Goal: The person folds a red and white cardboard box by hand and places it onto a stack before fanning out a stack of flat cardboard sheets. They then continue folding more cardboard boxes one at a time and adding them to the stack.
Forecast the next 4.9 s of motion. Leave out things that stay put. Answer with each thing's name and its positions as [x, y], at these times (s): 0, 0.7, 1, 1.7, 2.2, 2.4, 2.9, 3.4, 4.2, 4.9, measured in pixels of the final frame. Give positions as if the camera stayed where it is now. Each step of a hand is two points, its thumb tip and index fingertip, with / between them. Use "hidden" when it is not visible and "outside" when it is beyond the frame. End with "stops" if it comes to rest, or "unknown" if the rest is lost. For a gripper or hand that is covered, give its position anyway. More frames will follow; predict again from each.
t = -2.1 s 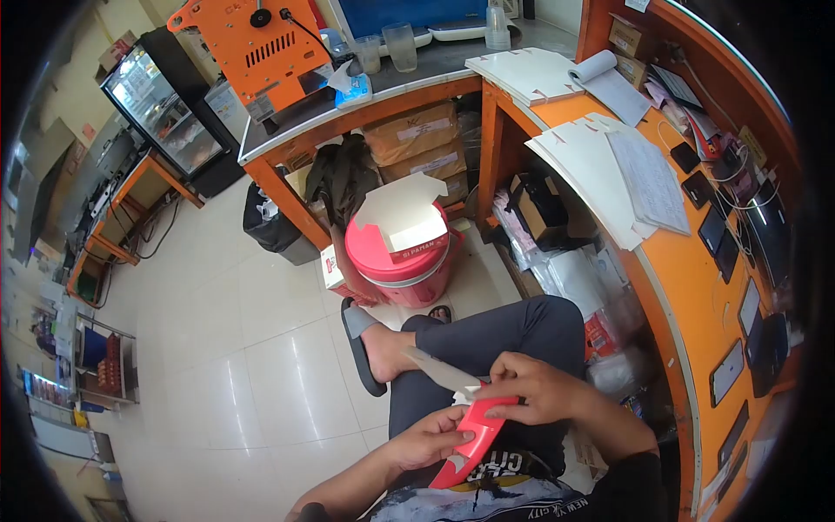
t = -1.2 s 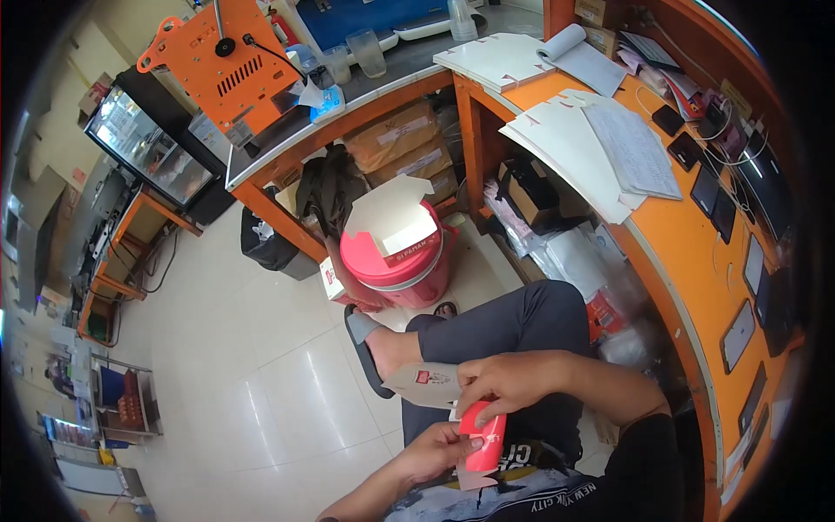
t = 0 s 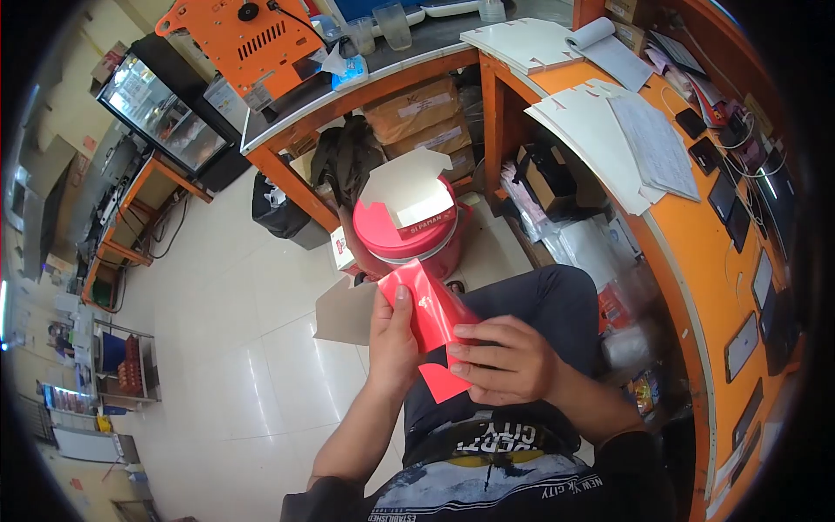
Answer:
red and white cardboard box: [420, 320] [430, 322] [431, 315] [455, 336] [474, 318] [468, 322] [456, 305] [477, 245] [439, 146] [466, 284]
red and white cardboard box: [414, 193] [414, 193] [414, 193] [414, 193] [414, 193] [414, 193] [414, 193] [414, 193] [406, 195] [421, 307]
left hand: [400, 286]/[412, 272] [414, 300]/[420, 284] [426, 311]/[436, 296] [437, 322]/[448, 302] [440, 331]/[450, 326] [425, 324]/[430, 320] [404, 303]/[405, 286] [398, 238]/[395, 226] [412, 233]/[391, 210] [444, 342]/[421, 290]
right hand: [470, 382]/[461, 363] [469, 367]/[470, 354] [466, 364]/[467, 361] [466, 391]/[479, 291] [479, 382]/[500, 331] [487, 376]/[518, 310] [505, 285]/[502, 253] [506, 212]/[501, 222] [441, 168]/[439, 169] [495, 285]/[501, 274]

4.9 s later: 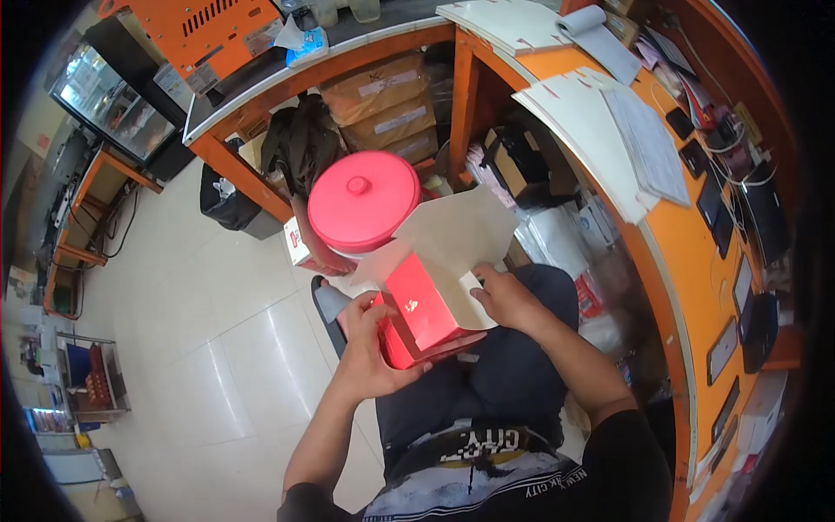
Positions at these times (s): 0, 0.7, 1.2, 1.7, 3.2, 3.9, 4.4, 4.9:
red and white cardboard box: [441, 290] [434, 321] [437, 310] [442, 339] [409, 286] [354, 186] [362, 198] [362, 198]
red and white cardboard box: [398, 333] [402, 355] [403, 349] [421, 359] [406, 297] [360, 200] [372, 218] [372, 218]
stack of flat white cardboard sheets: [587, 137] [587, 137] [587, 137] [587, 137] [587, 137] [582, 117] [617, 102] [639, 81]
left hand: [425, 365]/[396, 310] [427, 380]/[413, 345] [423, 382]/[415, 347] [446, 386]/[425, 337] [357, 299]/[371, 298] [324, 210]/[312, 205] [361, 235]/[339, 222] [476, 240]/[460, 212]
right hand: [473, 291]/[479, 278] [454, 380]/[444, 373] [451, 384]/[442, 376] [430, 308]/[428, 312] [452, 263]/[446, 246] [580, 149]/[597, 136] [636, 120]/[635, 124] [651, 75]/[647, 70]

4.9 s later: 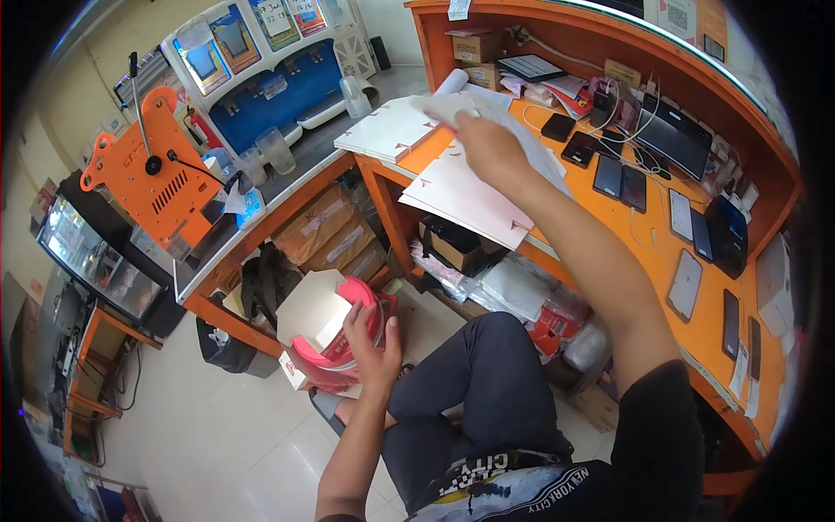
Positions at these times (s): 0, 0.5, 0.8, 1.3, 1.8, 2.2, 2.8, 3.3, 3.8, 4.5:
red and white cardboard box: [467, 198] [441, 210] [448, 217] [420, 165] [428, 401] [412, 387] [442, 435] [453, 452] [440, 459] [390, 435]
stack of flat white cardboard sheets: [483, 130] [479, 194] [499, 178] [485, 189] [472, 199] stops
left hand: [393, 320]/[374, 306] [451, 208]/[447, 211] [434, 215]/[435, 202] [339, 265]/[315, 265] [422, 437]/[367, 376] [408, 408]/[386, 394] [451, 449]/[446, 432] [449, 450]/[464, 446] [456, 458]/[459, 447] [363, 399]/[378, 389]
right hand: [464, 132]/[463, 128] [438, 183]/[436, 170] [465, 169]/[464, 159] [539, 205]/[569, 147] [465, 387]/[446, 351] [474, 376]/[464, 344] [460, 419]/[439, 374] [468, 420]/[460, 390] [458, 440]/[425, 440] [409, 422]/[398, 393]

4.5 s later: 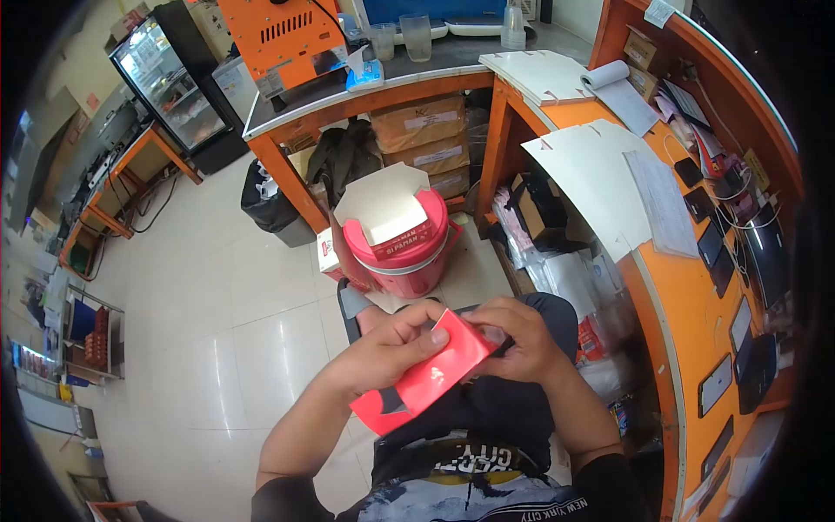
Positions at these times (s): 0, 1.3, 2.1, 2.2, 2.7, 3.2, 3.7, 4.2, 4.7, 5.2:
red and white cardboard box: [428, 371] [455, 342] [464, 320] [455, 324] [466, 302] [459, 379] [440, 400] [430, 366] [405, 328] [402, 333]
left hand: [439, 322]/[454, 317] [443, 356]/[437, 350] [471, 399]/[485, 364] [459, 393]/[471, 362] [454, 356]/[461, 343] [469, 406]/[483, 396] [468, 434]/[476, 423] [418, 361]/[430, 350] [391, 302]/[399, 290] [392, 317]/[396, 309]
right hand: [464, 368]/[472, 331] [461, 402]/[481, 307] [488, 282]/[459, 296] [480, 294]/[463, 299] [501, 315]/[501, 317] [489, 403]/[473, 382] [471, 413]/[453, 403] [459, 383]/[457, 328] [455, 391]/[459, 368] [462, 367]/[471, 363]

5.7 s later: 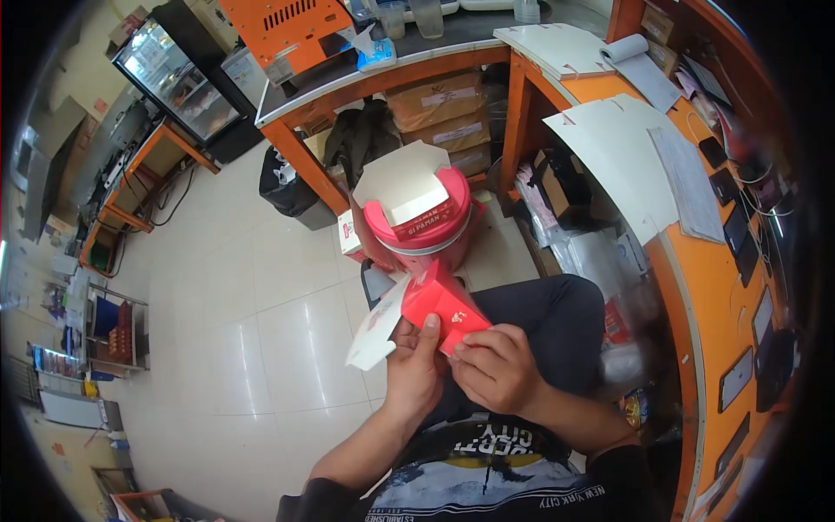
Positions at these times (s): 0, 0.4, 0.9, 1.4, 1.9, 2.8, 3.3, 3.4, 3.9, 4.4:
red and white cardboard box: [407, 189] [407, 189] [407, 189] [407, 189] [407, 189] [403, 208] [402, 211] [403, 224] [436, 348] [432, 380]
red and white cardboard box: [414, 206] [414, 206] [414, 206] [414, 206] [414, 206] [410, 221] [402, 225] [402, 240] [427, 358] [423, 386]
red and white cardboard box: [433, 313] [443, 322] [465, 354] [495, 314] [475, 328] [409, 169] [434, 193] [441, 210] [470, 316] [470, 355]
left hand: [427, 313]/[429, 295] [436, 317]/[442, 305] [450, 336]/[459, 321] [438, 332]/[444, 332] [412, 321]/[421, 306] [396, 244]/[380, 202] [409, 229]/[393, 197] [411, 248]/[395, 208] [443, 380]/[438, 318] [436, 412]/[440, 369]
right hand: [464, 375]/[460, 364] [466, 365]/[467, 356] [469, 399]/[468, 316] [485, 388]/[527, 322] [522, 314]/[534, 277] [432, 164]/[435, 159] [460, 185]/[464, 180] [469, 200]/[474, 192] [488, 357]/[468, 340] [480, 406]/[462, 399]

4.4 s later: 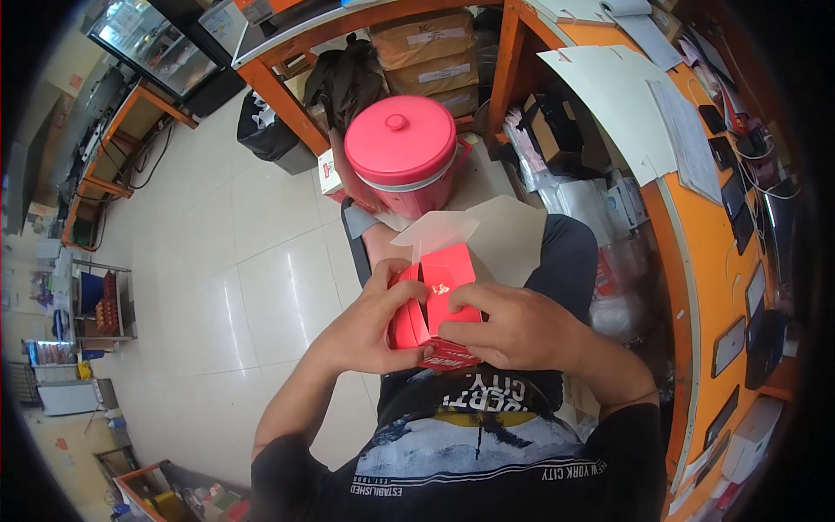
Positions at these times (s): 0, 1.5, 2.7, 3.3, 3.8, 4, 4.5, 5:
red and white cardboard box: [417, 313] [402, 280] [417, 327] [411, 333] [397, 279] [430, 275] [444, 300] [460, 305]
red and white cardboard box: [407, 322] [395, 285] [408, 335] [402, 340] [396, 293] [430, 286] [453, 305] [471, 306]
red and white cardboard box: [459, 284] [437, 277] [442, 328] [435, 334] [412, 276] [437, 271] [430, 308] [440, 315]
left hand: [422, 351]/[426, 301] [404, 342]/[410, 323] [438, 377]/[419, 315] [435, 381]/[406, 320] [397, 347]/[352, 279] [394, 340]/[376, 275] [384, 284]/[393, 289] [445, 315]/[453, 313]
right hand: [471, 344]/[451, 335] [440, 344]/[433, 331] [420, 299]/[421, 302] [402, 310]/[408, 309] [496, 254]/[490, 258] [499, 263]/[473, 249] [469, 311]/[470, 259] [462, 339]/[462, 269]

